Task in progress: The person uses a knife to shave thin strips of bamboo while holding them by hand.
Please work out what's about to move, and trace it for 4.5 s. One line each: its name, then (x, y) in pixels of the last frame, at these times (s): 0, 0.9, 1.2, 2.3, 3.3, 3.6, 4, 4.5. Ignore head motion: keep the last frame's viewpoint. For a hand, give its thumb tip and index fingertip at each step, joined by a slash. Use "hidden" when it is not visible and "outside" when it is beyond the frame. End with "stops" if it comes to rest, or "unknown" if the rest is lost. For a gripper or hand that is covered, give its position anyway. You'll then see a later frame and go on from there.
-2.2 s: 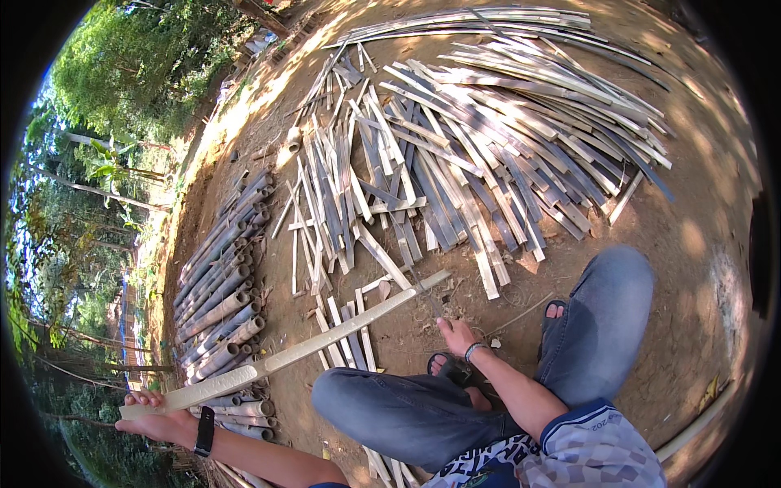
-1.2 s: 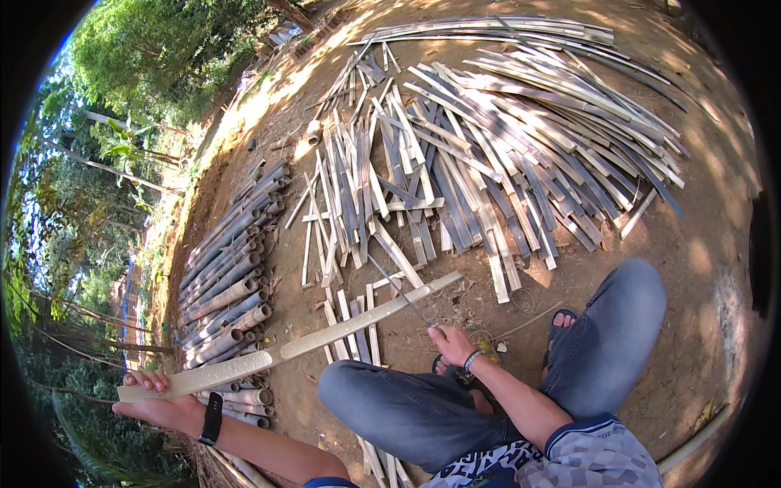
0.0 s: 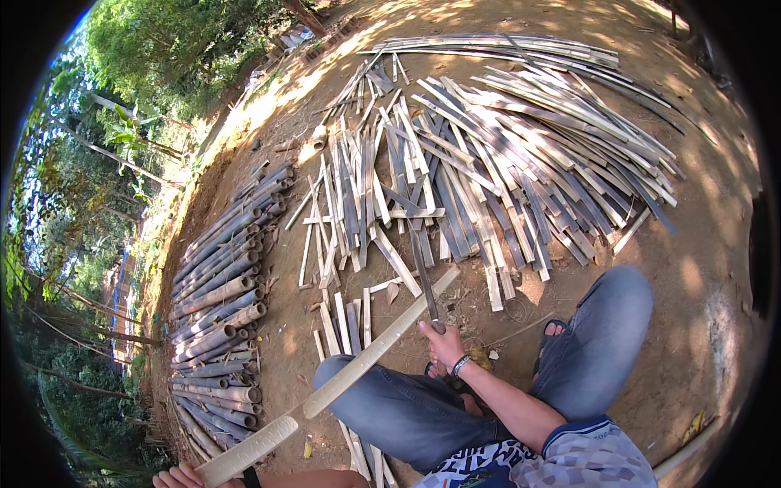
long pale bamboo strip: (342, 381) (498, 246) (528, 138) (281, 208) (176, 317) (154, 331) (196, 320) (232, 312)
long dark-bladed knife: (423, 278) (511, 73) (529, 18) (309, 237) (365, 170) (302, 243) (294, 299) (303, 303)
left hand: outside/(170, 487) (442, 456)/(439, 451) (470, 407)/(463, 362) (263, 245)/(306, 199) (54, 273)/(75, 237) (52, 317)/(71, 278) (73, 322)/(102, 275) (72, 336)/(98, 298)
right hand: (423, 324)/(435, 339) (493, 104)/(508, 116) (517, 80)/(528, 81) (378, 281)/(377, 238) (420, 281)/(427, 278) (382, 344)/(387, 340) (371, 372)/(379, 370) (373, 366)/(391, 365)

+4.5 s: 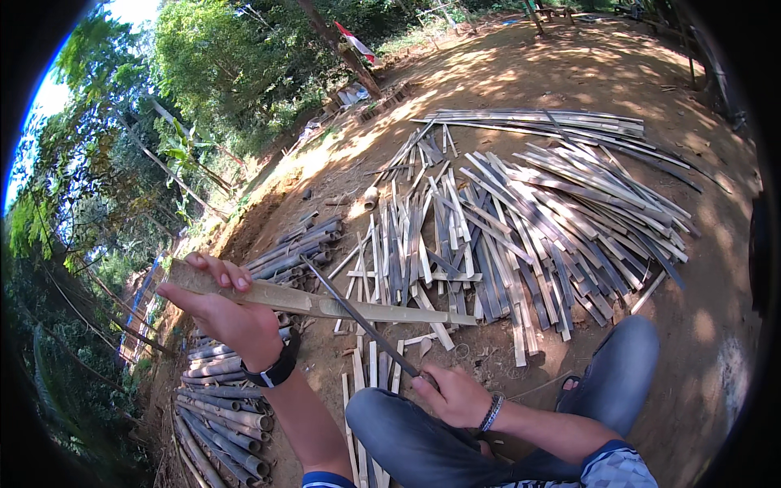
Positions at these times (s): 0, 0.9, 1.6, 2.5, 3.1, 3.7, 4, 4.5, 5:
long pale bamboo strip: (323, 306) (333, 311) (327, 305) (354, 305) (359, 309) (354, 307) (352, 308) (346, 313) (347, 313)
long dark-bladed knife: (365, 323) (403, 329) (398, 325) (381, 311) (396, 306) (415, 313) (407, 313) (390, 310) (388, 308)
left hand: (158, 285)/(200, 265) (155, 293)/(193, 274) (155, 289)/(199, 268) (158, 289)/(213, 279) (153, 296)/(212, 280) (155, 295)/(203, 276) (152, 295)/(200, 275) (153, 302)/(197, 279) (153, 303)/(198, 279)
right hand: (416, 380)/(429, 386) (429, 372)/(439, 384) (417, 368)/(427, 380) (422, 373)/(429, 383) (422, 368)/(429, 375) (428, 357)/(433, 367) (421, 364)/(428, 371) stops

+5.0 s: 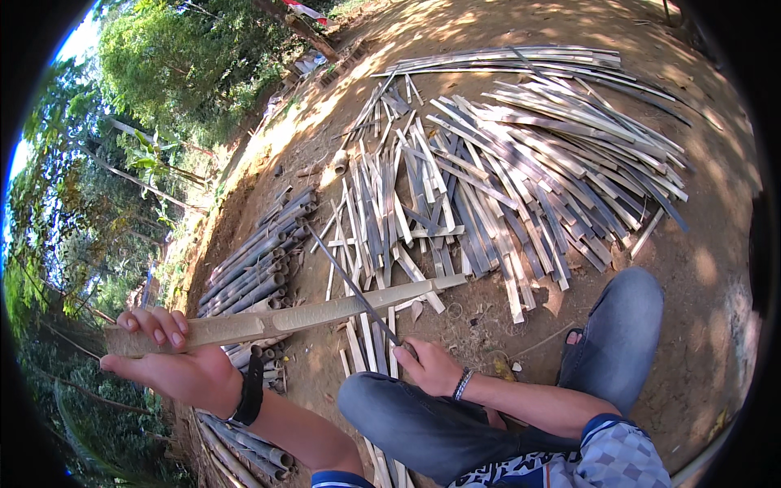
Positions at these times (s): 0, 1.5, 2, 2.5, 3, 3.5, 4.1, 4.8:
long pale bamboo strip: (295, 318) (298, 346) (298, 348) (300, 344) (299, 348) (302, 342) (305, 343) (307, 338)
long dark-bladed knife: (355, 290) (334, 339) (360, 325) (369, 319) (347, 329) (390, 311) (385, 316) (405, 309)
left hand: (104, 361)/(133, 324) (133, 388)/(156, 361) (132, 394)/(155, 364) (131, 391)/(154, 361) (135, 393)/(156, 364) (131, 386)/(152, 356) (130, 388)/(153, 358) (129, 382)/(152, 351)
right hand: (398, 348)/(409, 357) (382, 386)/(394, 387) (388, 371)/(400, 376) (397, 366)/(406, 372) (390, 375)/(402, 379) (412, 353)/(422, 357) (414, 357)/(423, 359) (423, 349)/(432, 355)

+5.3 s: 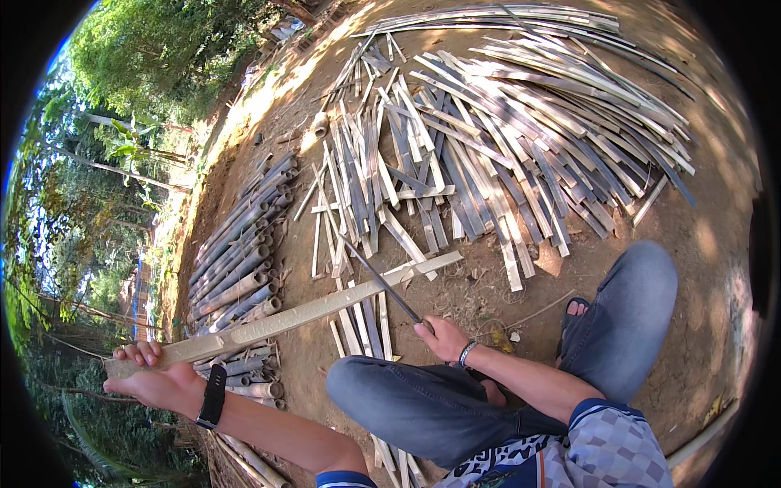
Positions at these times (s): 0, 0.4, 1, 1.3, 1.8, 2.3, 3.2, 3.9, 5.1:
long pale bamboo strip: (287, 320) (285, 310) (284, 310) (285, 309) (274, 317) (267, 334) (273, 335) (278, 334) (286, 326)
long dark-bladed knife: (383, 284) (405, 274) (402, 277) (407, 276) (372, 282) (336, 295) (325, 296) (353, 292) (349, 288)
left hand: (106, 386)/(123, 351) (103, 372)/(120, 338) (101, 372)/(120, 336) (101, 370)/(119, 335) (101, 380)/(119, 346) (105, 405)/(122, 374) (109, 412)/(126, 381) (107, 411)/(124, 379) (106, 407)/(123, 373)
right hand: (418, 323)/(429, 329) (425, 314)/(435, 321) (429, 315)/(439, 323) (426, 311)/(434, 323) (391, 324)/(404, 334) (376, 355)/(390, 362) (380, 354)/(392, 360) (384, 345)/(398, 351) (392, 334)/(408, 344)

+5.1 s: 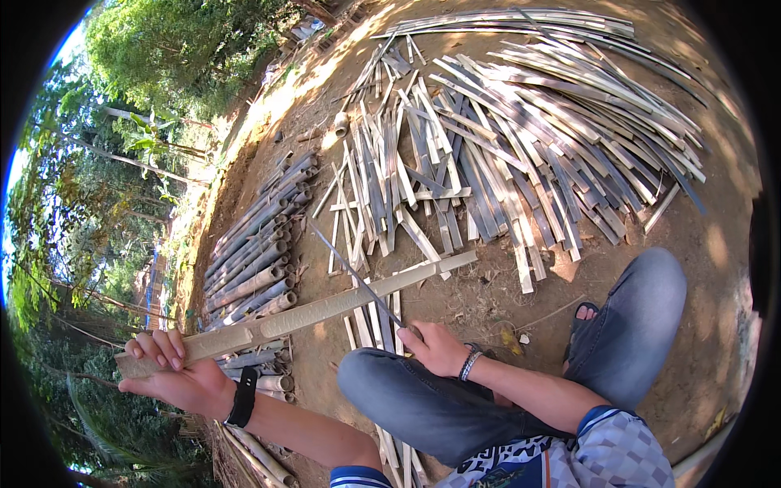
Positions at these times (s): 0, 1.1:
long dark-bladed knife: (362, 284) (410, 274)
right hand: (402, 330)/(417, 341) (426, 308)/(432, 329)

